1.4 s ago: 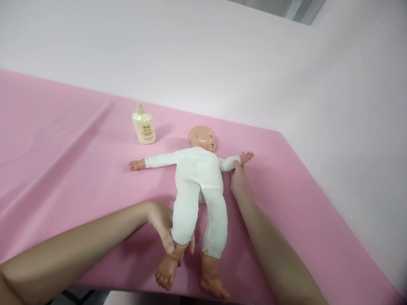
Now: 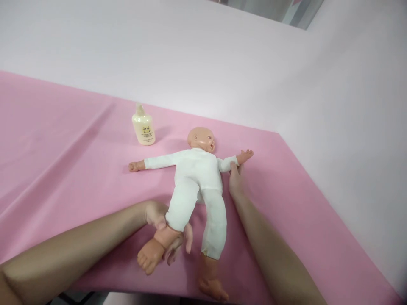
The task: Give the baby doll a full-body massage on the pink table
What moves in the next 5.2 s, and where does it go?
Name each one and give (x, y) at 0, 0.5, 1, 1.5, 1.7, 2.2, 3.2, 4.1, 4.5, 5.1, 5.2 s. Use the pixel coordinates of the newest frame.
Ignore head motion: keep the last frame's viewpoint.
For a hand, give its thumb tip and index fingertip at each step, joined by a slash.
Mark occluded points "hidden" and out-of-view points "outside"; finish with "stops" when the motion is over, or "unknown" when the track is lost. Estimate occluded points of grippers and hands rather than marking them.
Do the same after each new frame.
left hand: (159, 228)/(185, 252) (161, 232)/(184, 254) (162, 252)/(192, 256) (157, 254)/(192, 254) (158, 255)/(192, 253) (162, 257)/(193, 251) (161, 259)/(194, 251) (161, 259)/(194, 250) (164, 258)/(194, 250) (161, 260)/(194, 250) (161, 260)/(194, 250)

